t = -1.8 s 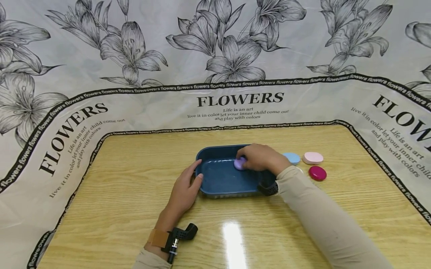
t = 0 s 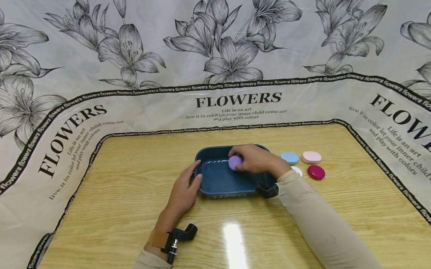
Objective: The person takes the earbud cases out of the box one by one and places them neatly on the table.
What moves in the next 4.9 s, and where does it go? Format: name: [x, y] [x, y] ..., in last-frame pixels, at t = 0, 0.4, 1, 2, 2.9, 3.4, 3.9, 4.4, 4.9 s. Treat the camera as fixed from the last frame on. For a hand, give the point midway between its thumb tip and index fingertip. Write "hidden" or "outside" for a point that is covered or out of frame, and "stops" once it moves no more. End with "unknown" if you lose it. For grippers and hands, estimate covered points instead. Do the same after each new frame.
round purple earbud case: [236, 162] [235, 162] [238, 158] [249, 152] [261, 157] [269, 158] [284, 165] [293, 174] [301, 184]
right hand: [239, 162] [238, 162] [240, 159] [253, 151] [265, 155] [273, 157] [288, 162] [297, 169] [303, 178]

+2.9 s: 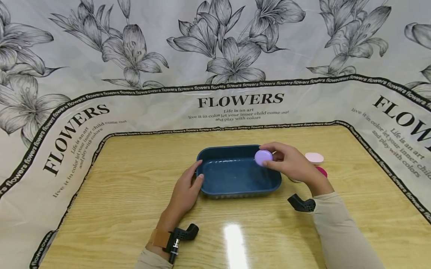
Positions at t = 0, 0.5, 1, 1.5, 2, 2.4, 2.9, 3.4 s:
round purple earbud case: [263, 158] [271, 159] [287, 166] [295, 175] [302, 185] [304, 188] stops
right hand: [267, 156] [275, 158] [290, 163] [299, 170] [305, 179] [308, 184] stops

